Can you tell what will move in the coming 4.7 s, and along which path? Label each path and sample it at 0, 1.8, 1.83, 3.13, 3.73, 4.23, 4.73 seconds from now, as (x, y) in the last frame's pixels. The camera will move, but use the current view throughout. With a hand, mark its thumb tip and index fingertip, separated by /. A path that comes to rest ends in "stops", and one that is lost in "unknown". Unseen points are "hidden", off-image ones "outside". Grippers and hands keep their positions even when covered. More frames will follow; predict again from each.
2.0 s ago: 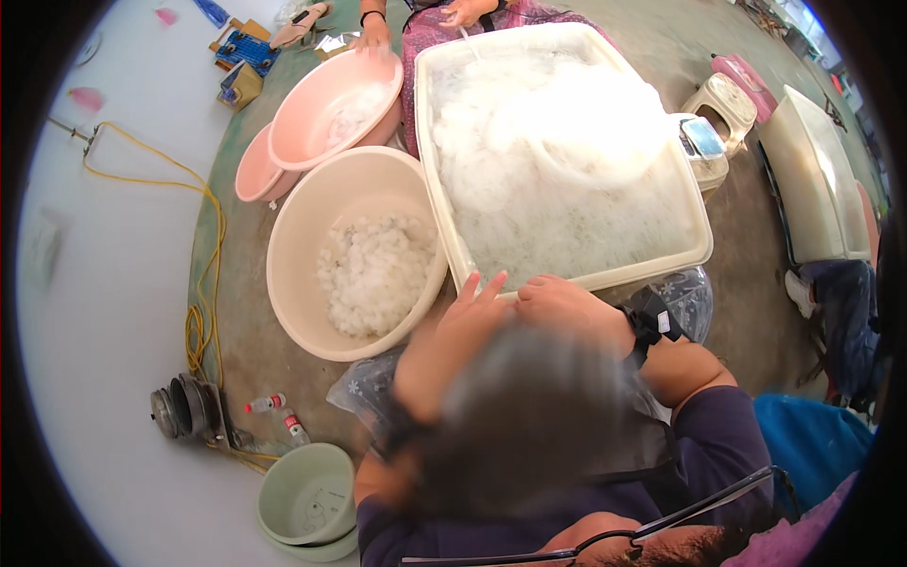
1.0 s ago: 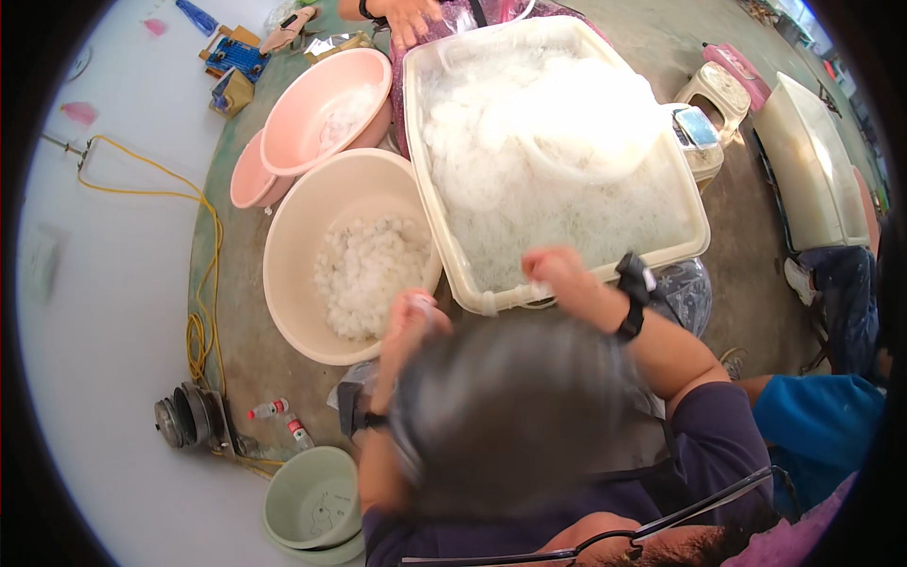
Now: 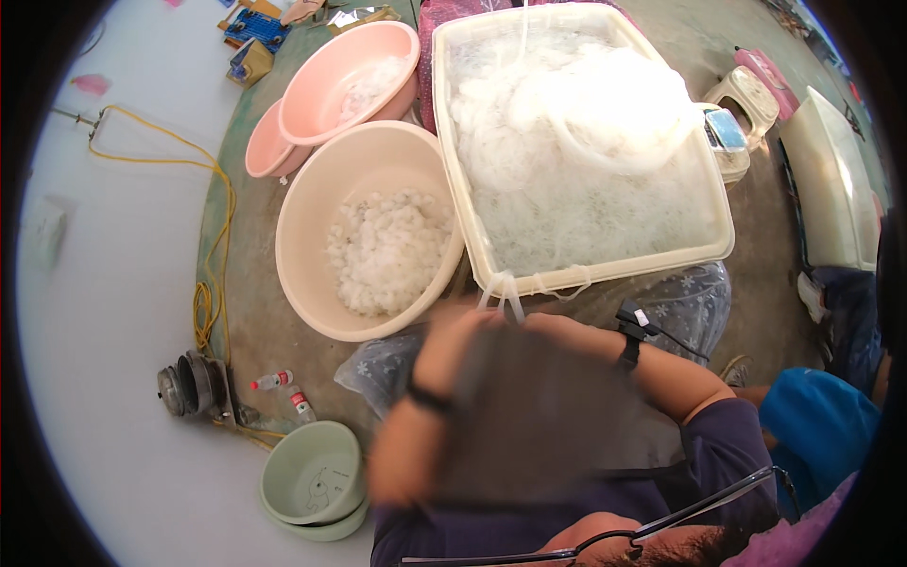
white translucent strip: (505, 293) (497, 272) (504, 282) (525, 293) (495, 289) hidden hidden
left hand: (493, 318)/(494, 313) (480, 282)/(505, 255) (474, 283)/(506, 265) (513, 307)/(516, 298) (459, 280)/(466, 270) (448, 282)/(452, 264) (499, 309)/(497, 303)
right hand: (529, 356)/(511, 339) (548, 310)/(542, 301) (542, 319)/(536, 312) (545, 310)/(544, 324) (544, 305)/(534, 312) (530, 262)/(540, 267) (524, 344)/(512, 314)

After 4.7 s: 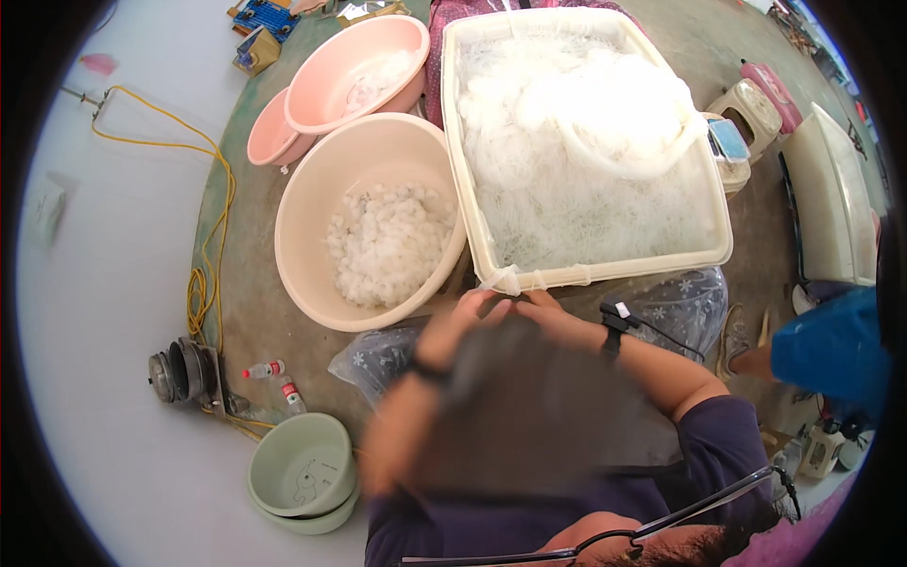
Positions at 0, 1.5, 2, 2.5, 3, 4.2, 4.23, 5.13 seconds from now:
white translucent strip: (503, 282) (475, 133) (549, 261) (516, 279) (498, 280) (463, 275) (465, 271) hidden
white translucent strip: hidden hidden hidden hidden hidden (555, 279) (555, 279) (516, 281)
left hand: (497, 305)/(496, 300) (189, 393)/(192, 391) (424, 255)/(474, 214) (507, 277)/(514, 280) (506, 290)/(521, 279) (462, 276)/(470, 266) (460, 272)/(468, 264) (498, 306)/(497, 299)
right hand: (521, 341)/(510, 311) outside/(654, 17) (580, 229)/(588, 224) (566, 310)/(557, 323) (526, 315)/(512, 311) (529, 326)/(520, 330) (520, 338)/(509, 344) (521, 341)/(510, 309)

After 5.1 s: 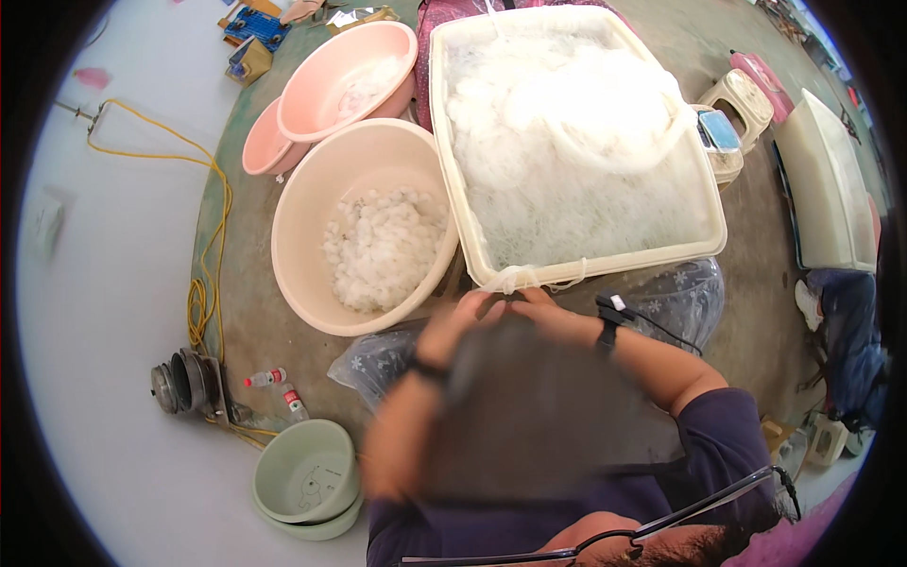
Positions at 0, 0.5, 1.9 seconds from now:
white translucent strip: (510, 281) (492, 280) (534, 274)
left hand: (494, 306)/(492, 299) (471, 294)/(482, 301) (445, 260)/(498, 234)
right hand: (518, 339)/(505, 308) (539, 346)/(530, 332) (551, 298)/(545, 287)

